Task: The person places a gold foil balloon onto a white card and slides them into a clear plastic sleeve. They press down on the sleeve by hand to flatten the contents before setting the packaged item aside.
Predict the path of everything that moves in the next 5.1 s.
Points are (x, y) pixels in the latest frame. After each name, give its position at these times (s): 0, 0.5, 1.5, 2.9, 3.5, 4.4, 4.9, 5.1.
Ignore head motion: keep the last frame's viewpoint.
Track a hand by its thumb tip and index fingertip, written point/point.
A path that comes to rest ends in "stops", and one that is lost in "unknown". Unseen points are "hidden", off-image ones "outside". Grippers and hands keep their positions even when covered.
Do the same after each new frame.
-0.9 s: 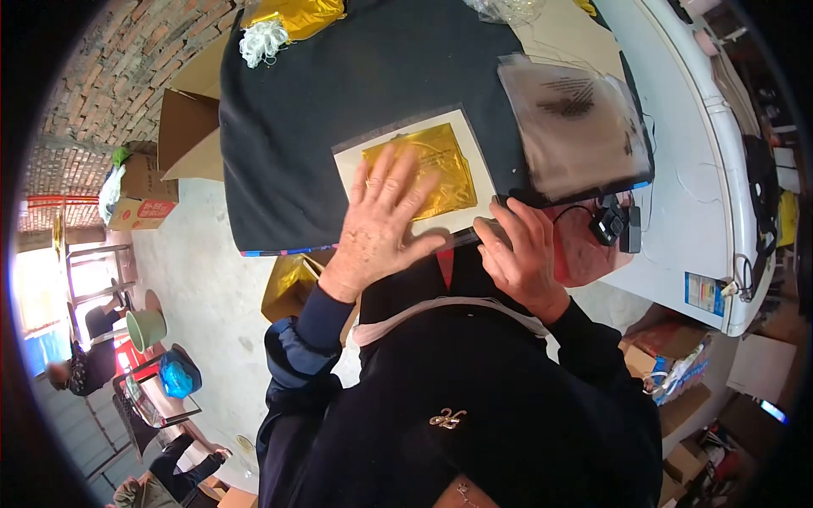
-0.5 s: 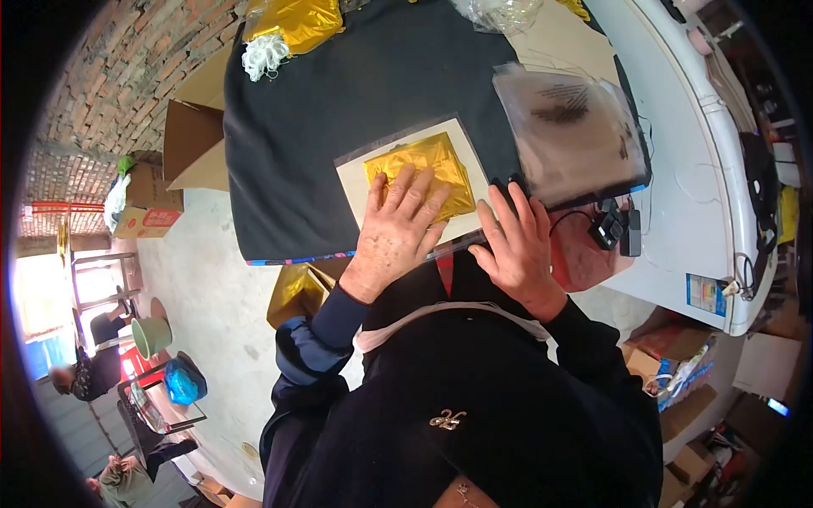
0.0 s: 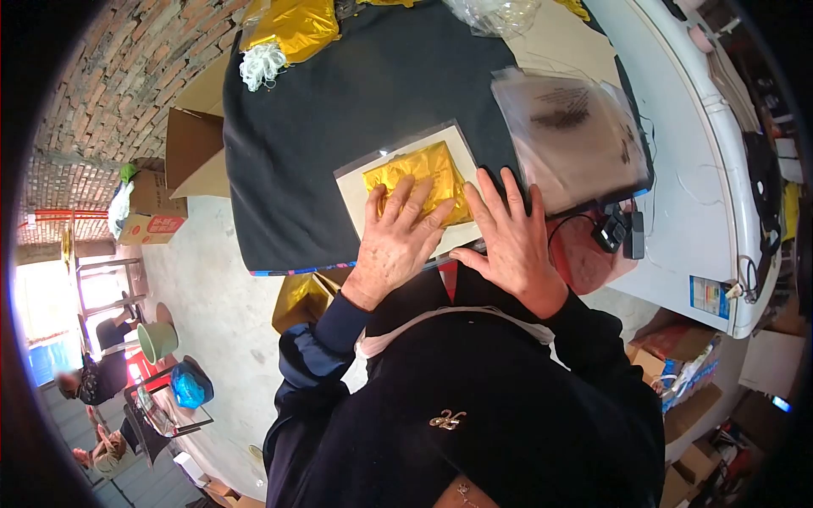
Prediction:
clear sleeve with gold foil balloon on white card: (414, 193) (413, 195) (415, 192) (415, 191) (415, 190) (412, 196) (403, 185) (400, 173)
left hand: (437, 231)/(449, 200) (427, 197)/(432, 160) (447, 203)/(452, 165) (452, 203)/(453, 160) (455, 203)/(452, 161) (426, 186)/(422, 148) (343, 165)/(348, 145) (345, 164)/(342, 156)
right hand: (459, 253)/(471, 188) (459, 250)/(465, 189) (458, 254)/(464, 191) (459, 252)/(465, 197) (468, 254)/(480, 205) (467, 245)/(463, 206) (464, 211)/(452, 175) (461, 185)/(449, 152)

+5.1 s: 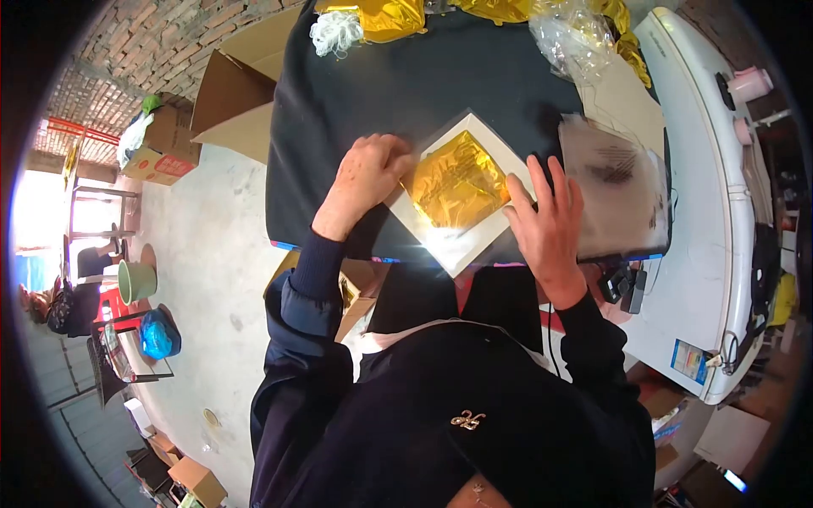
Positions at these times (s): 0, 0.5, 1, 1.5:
clear sleeve with gold foil balloon on white card: (459, 184) (473, 195) stops
left hand: (404, 159)/(401, 150) (417, 209)/(404, 208) (415, 203)/(405, 189) (411, 201)/(405, 189)
right hand: (511, 211)/(513, 178) (525, 221)/(517, 208) (518, 213)/(513, 213) (492, 205)/(496, 225)

